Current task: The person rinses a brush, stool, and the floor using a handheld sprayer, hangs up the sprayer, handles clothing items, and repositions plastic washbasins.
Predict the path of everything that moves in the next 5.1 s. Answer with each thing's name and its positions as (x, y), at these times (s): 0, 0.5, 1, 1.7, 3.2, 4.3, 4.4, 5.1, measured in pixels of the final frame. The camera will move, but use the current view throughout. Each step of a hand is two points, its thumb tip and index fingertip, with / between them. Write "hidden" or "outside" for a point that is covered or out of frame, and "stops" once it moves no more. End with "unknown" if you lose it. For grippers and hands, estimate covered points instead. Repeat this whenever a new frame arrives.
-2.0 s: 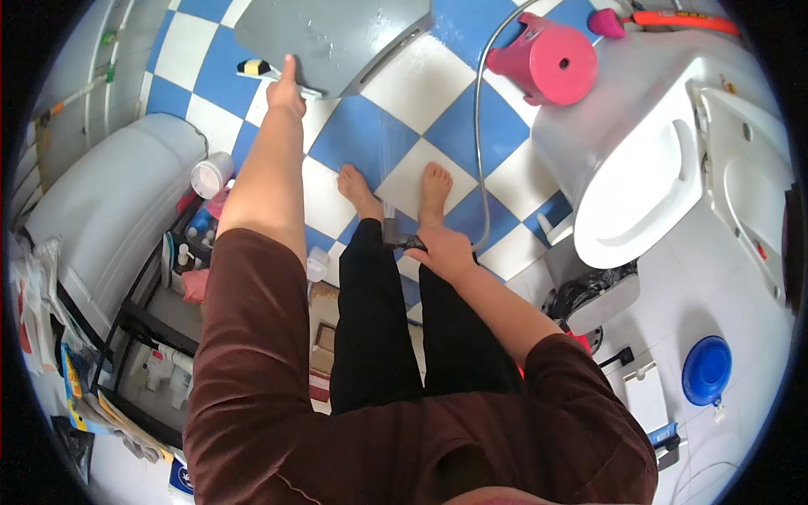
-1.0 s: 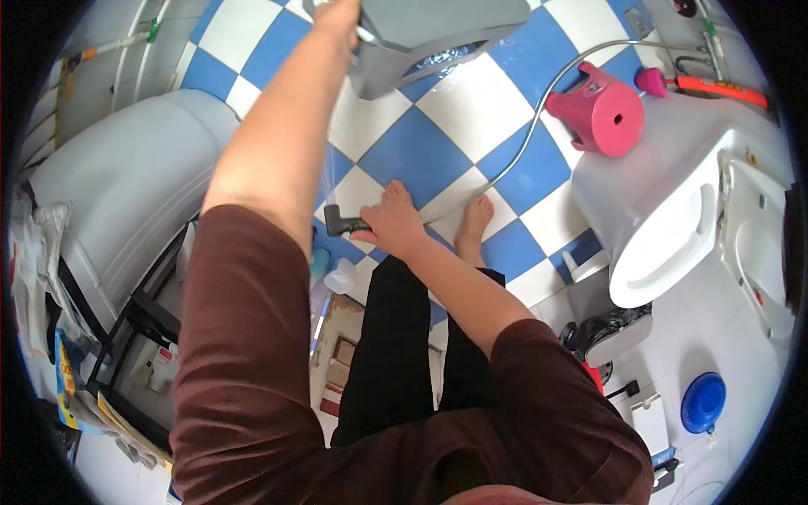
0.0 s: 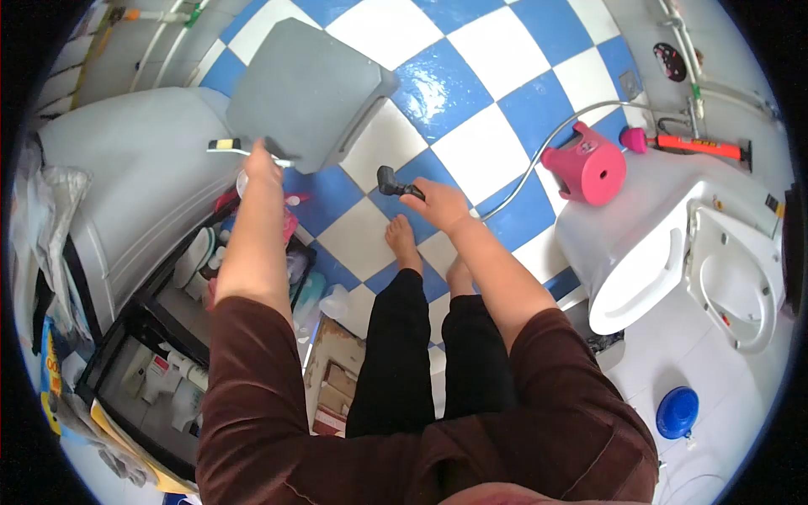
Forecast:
gray plastic stool: (312, 95) (277, 81) stops
long-handled scrub brush: (242, 150) (278, 199) (259, 161) (251, 95) (255, 91) (274, 88) stops
black handheld sprayer: (396, 187) (361, 133) (335, 158) (362, 95) (291, 26) (433, 171) (477, 160) (578, 243)
left hand: (259, 136)/(266, 140) (311, 194)/(309, 195) (277, 150)/(282, 155) (277, 100)/(277, 109) (286, 105)/(279, 108) (310, 150)/(311, 155) (316, 185)/(310, 185) (404, 204)/(389, 196)
right hand: (404, 198)/(422, 196) (365, 152)/(389, 156) (347, 163)/(360, 149) (364, 104)/(385, 103) (297, 33)/(325, 32) (434, 185)/(457, 190) (478, 177)/(494, 186) (580, 252)/(571, 262)

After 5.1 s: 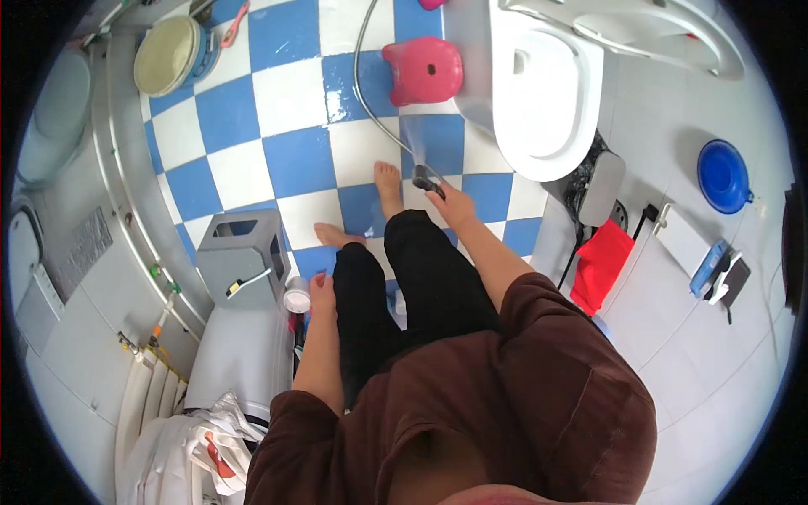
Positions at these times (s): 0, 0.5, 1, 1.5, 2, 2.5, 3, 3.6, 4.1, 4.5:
black handheld sprayer: (427, 183) (481, 100) (377, 115) (252, 138) (211, 154) (208, 152) (190, 184) (166, 150) (117, 114) (120, 129)
blue and white bucket: (174, 56) (174, 56) (174, 56) (174, 56) (174, 56) (174, 56) (148, 100) (145, 195) (154, 189) (159, 185)
left hand: (329, 275)/(323, 274) (327, 260)/(316, 256) (335, 359)/(337, 350) (280, 354)/(288, 350) (234, 279)/(244, 281) (165, 86)/(173, 91) (147, 129)/(155, 126) (160, 215)/(165, 209) (172, 198)/(175, 191) (177, 194)/(180, 185)
right hand: (428, 192)/(441, 193) (481, 111)/(486, 121) (377, 127)/(392, 130) (254, 148)/(272, 141) (213, 158)/(225, 142) (211, 154)/(221, 139) (192, 185)/(199, 170) (169, 151)/(174, 137) (120, 120)/(130, 107) (123, 133)/(134, 119)

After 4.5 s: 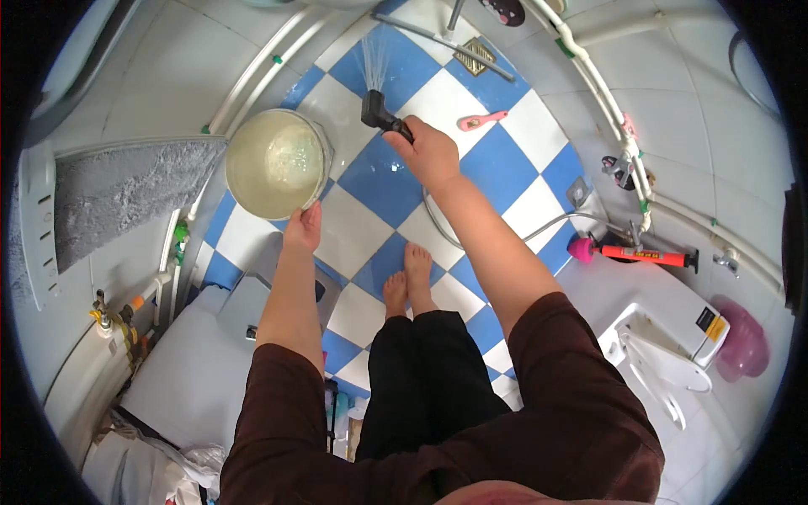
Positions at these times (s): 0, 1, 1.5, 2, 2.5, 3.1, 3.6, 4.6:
black handheld sprayer: (384, 117) (371, 75) (456, 62) (425, 174) (581, 227) (639, 304) (666, 310) (677, 260)
left hand: (296, 208)/(306, 201) (325, 329)/(328, 321) (345, 330)/(347, 321) (354, 338)/(356, 327) (354, 347)/(355, 336) (367, 371)/(366, 360) (394, 393)/(389, 385) (479, 390)/(474, 382)
right hand: (387, 135)/(409, 138) (369, 93)/(393, 100) (449, 80)/(466, 94) (432, 195)/(448, 195) (571, 247)/(564, 253) (631, 317)/(614, 318) (661, 319)/(646, 320) (676, 266)/(666, 270)

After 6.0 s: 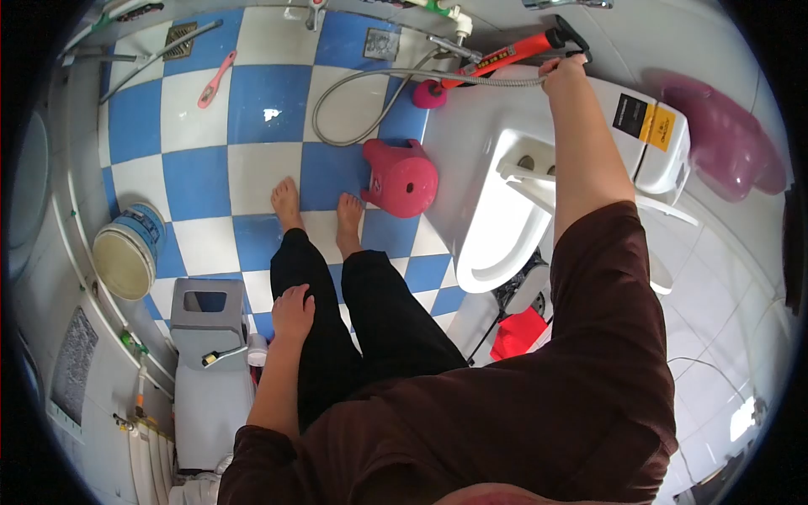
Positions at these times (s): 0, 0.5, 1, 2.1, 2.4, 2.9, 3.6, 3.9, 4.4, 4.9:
black handheld sprayer: (568, 59) (561, 66) (557, 71) (519, 102) (473, 119) (439, 121) (423, 137) (463, 152) (512, 136) (501, 149)
orange pump plunger with pink cup: (499, 58) (499, 58) (499, 58) (499, 58) (499, 58) (499, 58) (486, 134) (508, 241) (606, 374) (629, 323)
left hand: (309, 298)/(304, 287) (307, 299)/(303, 287) (301, 294)/(298, 282) (348, 250)/(346, 237) (456, 140)/(452, 134) (439, 127)/(443, 132) (420, 154)/(422, 152) (459, 168)/(455, 166) (512, 140)/(496, 146) (527, 127)/(514, 128)
right hand: (585, 57)/(561, 62) (581, 63)/(557, 68) (575, 69)/(549, 77) (522, 112)/(496, 123) (465, 136)/(446, 144) (476, 112)/(470, 116) (499, 142)/(515, 133) (527, 277)/(549, 266) (627, 400)/(631, 386) (627, 329)/(631, 328)

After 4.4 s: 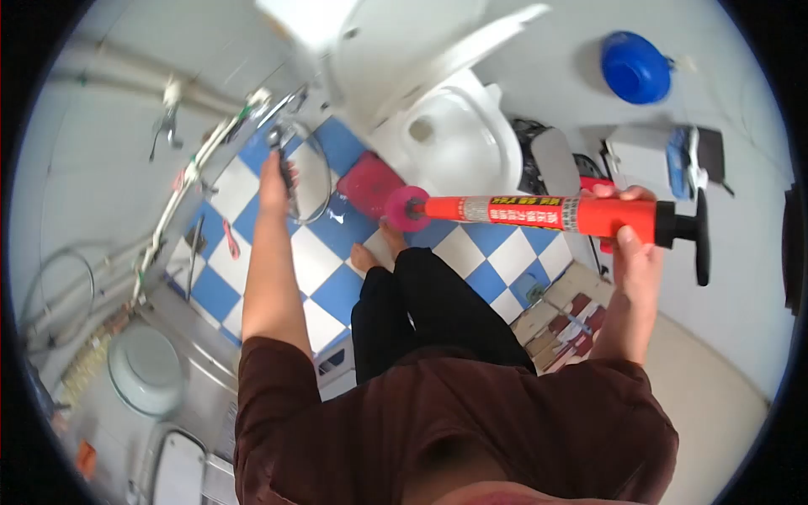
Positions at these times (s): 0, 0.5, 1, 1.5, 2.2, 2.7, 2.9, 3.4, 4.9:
black handheld sprayer: (279, 146) (298, 149) (331, 127) (354, 120) (313, 143) (285, 147) (278, 150) (267, 84) (270, 49)
orange pump plunger with pink cup: (543, 213) (629, 102) (523, 44) (488, 18) (496, 2) hidden hidden hidden hidden
left hand: (274, 153)/(286, 157) (287, 125)/(295, 128) (311, 99)/(323, 107) (335, 87)/(340, 95) (294, 129)/(304, 128) (286, 157)/(295, 152) (278, 162)/(287, 153) (300, 325)/(307, 319) (300, 324)/(307, 319)
right hand: (623, 227)/(624, 194) (630, 112)/(639, 106) (512, 43)/(517, 40) (482, 6)/(490, 7) (491, 85)/(485, 88) (306, 165)/(304, 145) (288, 169)/(290, 150) (262, 78)/(266, 92) (273, 42)/(263, 56)

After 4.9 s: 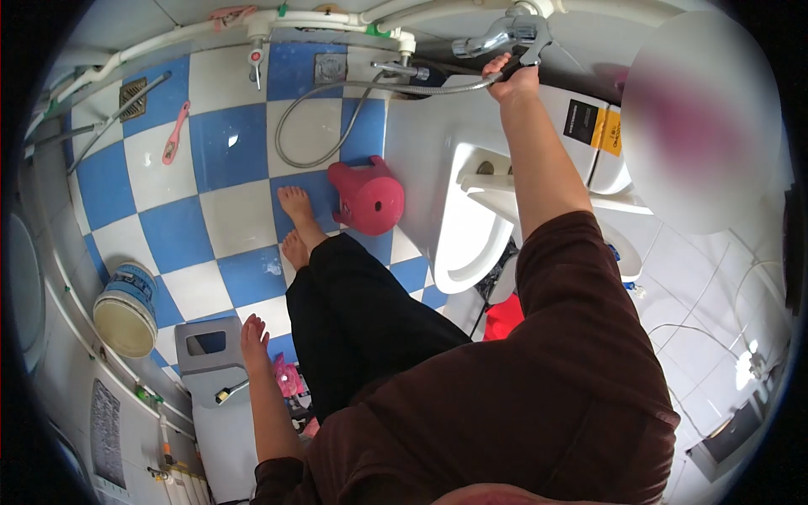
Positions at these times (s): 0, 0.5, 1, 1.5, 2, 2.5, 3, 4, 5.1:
black handheld sprayer: (518, 61) (516, 65) (506, 75) (506, 71) (503, 75) (483, 92) (483, 133) (476, 275) (442, 336)
left hand: (249, 323)/(252, 316) (255, 321)/(257, 314) (256, 309)/(258, 301) (258, 308)/(261, 299) (256, 316)/(259, 307) (256, 325)/(257, 316) (257, 340)/(259, 331) (291, 367)/(291, 358) (328, 385)/(328, 379)
right hand: (525, 60)/(510, 57) (540, 63)/(511, 61) (531, 70)/(503, 75) (522, 68)/(495, 72) (521, 73)/(493, 80) (495, 93)/(469, 104) (496, 137)/(467, 140) (477, 283)/(459, 287) (445, 342)/(431, 341)

